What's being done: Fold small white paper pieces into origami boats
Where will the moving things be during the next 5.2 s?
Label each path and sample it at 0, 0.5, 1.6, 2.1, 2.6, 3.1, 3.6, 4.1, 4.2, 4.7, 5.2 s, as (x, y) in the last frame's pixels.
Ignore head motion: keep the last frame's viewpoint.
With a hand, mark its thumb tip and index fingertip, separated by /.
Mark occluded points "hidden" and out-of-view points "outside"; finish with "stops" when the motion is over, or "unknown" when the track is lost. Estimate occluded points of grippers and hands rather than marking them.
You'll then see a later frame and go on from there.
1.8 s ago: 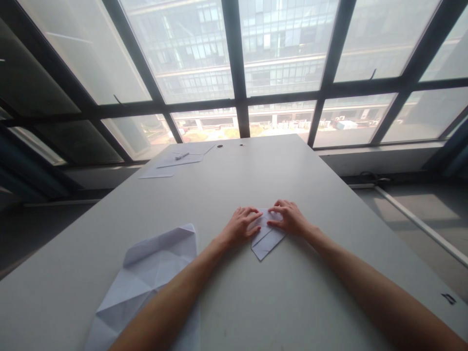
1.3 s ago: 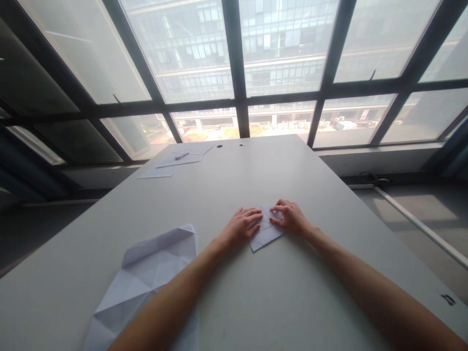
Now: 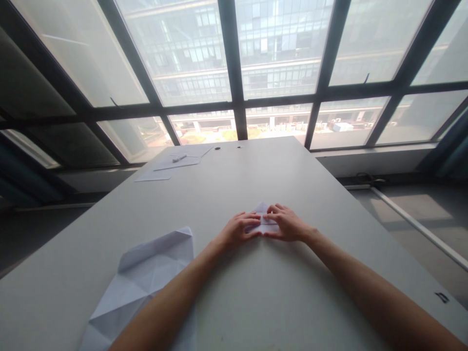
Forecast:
small folded white paper: (263, 221) (261, 220) (265, 220) (264, 218) (262, 217) (262, 218) (262, 218) (262, 215) (261, 214) stops
left hand: (260, 234)/(264, 224) (253, 219)/(257, 214) (266, 236)/(267, 215) (263, 228)/(263, 214) (259, 224)/(263, 212) (258, 228)/(263, 213) (258, 228)/(263, 213) (258, 226)/(262, 212) (257, 224)/(261, 213) (245, 215)/(257, 209) (261, 228)/(264, 213)
right hand: (265, 235)/(261, 220) (271, 219)/(266, 218) (272, 215)/(270, 217) (273, 214)/(270, 217) (269, 223)/(263, 215) (269, 227)/(260, 213) (269, 227)/(260, 212) (270, 222)/(260, 214) (270, 220)/(260, 216) (273, 211)/(261, 209) (266, 224)/(260, 212)

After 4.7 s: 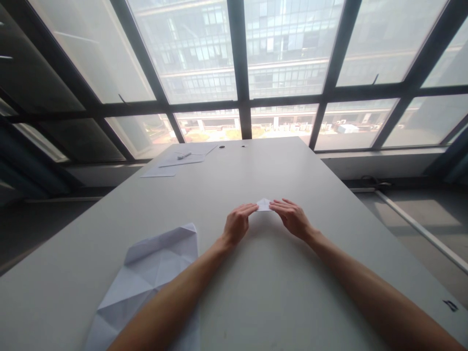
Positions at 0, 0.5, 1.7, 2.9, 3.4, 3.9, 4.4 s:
left hand: (249, 213)/(261, 208) (265, 227)/(267, 212) (265, 226)/(258, 208) (261, 224)/(260, 210) stops
right hand: (278, 211)/(266, 208) (270, 223)/(264, 211) (274, 215)/(272, 206) (276, 213)/(281, 208) stops

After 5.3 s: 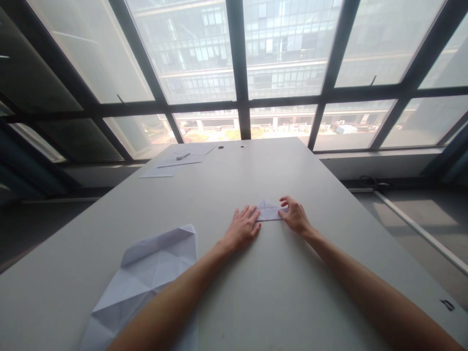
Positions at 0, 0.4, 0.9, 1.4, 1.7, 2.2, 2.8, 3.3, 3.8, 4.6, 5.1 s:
small folded white paper: (267, 212) (268, 212) (266, 208) (265, 206) (265, 205) (265, 204) (265, 204) (265, 203) (268, 202) (263, 201) (262, 203)
left hand: (260, 225)/(261, 212) (260, 225)/(262, 212) (255, 218)/(257, 206) (251, 216)/(249, 211) (249, 215)/(248, 213) (249, 213)/(248, 215) (248, 214)/(249, 215) (246, 209)/(246, 207) (251, 209)/(252, 211) (244, 208)/(243, 209) (244, 210)/(246, 204)
right hand: (280, 211)/(279, 202) (276, 217)/(280, 208) (280, 209)/(279, 202) (279, 206)/(280, 205) (279, 207)/(279, 205) (279, 206)/(280, 205) (280, 206)/(280, 205) (279, 205)/(281, 203) (280, 203)/(282, 202) (283, 200)/(288, 200) (283, 200)/(285, 201)

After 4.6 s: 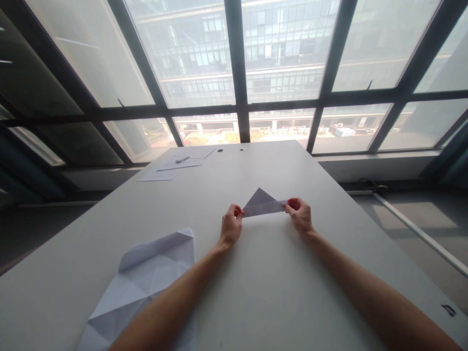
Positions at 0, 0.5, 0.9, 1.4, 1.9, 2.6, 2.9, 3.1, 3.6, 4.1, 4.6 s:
small folded white paper: (262, 204) (262, 207) (262, 212) stops
left hand: (243, 211)/(242, 212) (244, 213)/(245, 207) (244, 217)/(248, 218) (249, 220)/(248, 220) (250, 221)/(252, 221) (249, 221)/(251, 221) (250, 221)/(251, 220) (250, 221)/(251, 220) (250, 221)/(251, 220) (249, 221)/(250, 213) (244, 215)/(245, 208)
right hand: (282, 203)/(287, 203) (282, 203)/(284, 205) (285, 207)/(284, 208) (282, 209)/(280, 211) (286, 208)/(281, 204) (279, 213)/(281, 206) (278, 214)/(280, 209) (278, 212)/(280, 212) (284, 212)/(282, 203) (277, 217)/(279, 214) (277, 213)/(277, 211)

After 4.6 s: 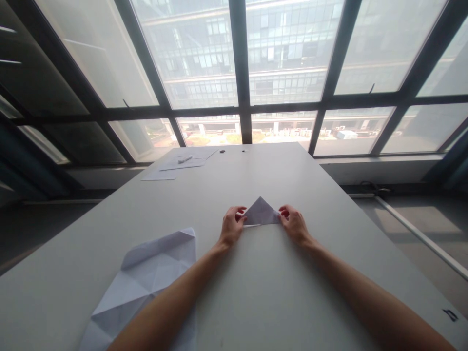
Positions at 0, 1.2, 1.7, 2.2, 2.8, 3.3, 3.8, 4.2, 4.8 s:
left hand: (246, 216)/(247, 209) (243, 220)/(253, 215) (249, 220)/(256, 220) (262, 229)/(262, 216) (267, 232)/(260, 214) (265, 230)/(254, 212) (260, 226)/(255, 212) (258, 224)/(255, 210) (255, 222)/(256, 216)
right hand: (279, 215)/(278, 212) (285, 215)/(281, 208) (285, 215)/(282, 218) (273, 220)/(272, 216) (268, 224)/(275, 210) (271, 223)/(282, 209) (269, 225)/(271, 211) (269, 226)/(270, 211) (271, 225)/(267, 214)

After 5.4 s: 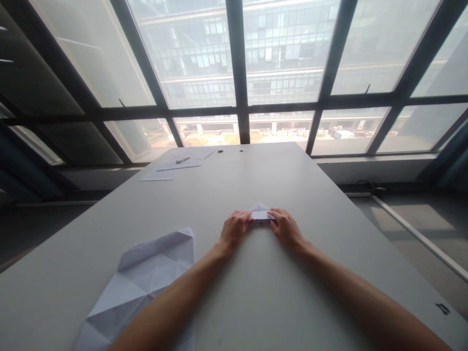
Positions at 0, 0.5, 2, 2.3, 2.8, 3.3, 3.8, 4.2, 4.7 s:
small folded white paper: (260, 214) (262, 213) (253, 219) (255, 222) (257, 227) stops
left hand: (253, 220)/(254, 216) (251, 215)/(254, 213) (243, 214)/(252, 203) (247, 220)/(257, 214) (251, 222)/(258, 222) (261, 230)/(261, 214) (262, 231)/(259, 212) stops
right hand: (273, 221)/(266, 213) (278, 214)/(273, 202) (260, 239)/(250, 222) (259, 241)/(249, 227) (262, 231)/(259, 232) (263, 229)/(258, 225) (263, 230)/(255, 216) stops

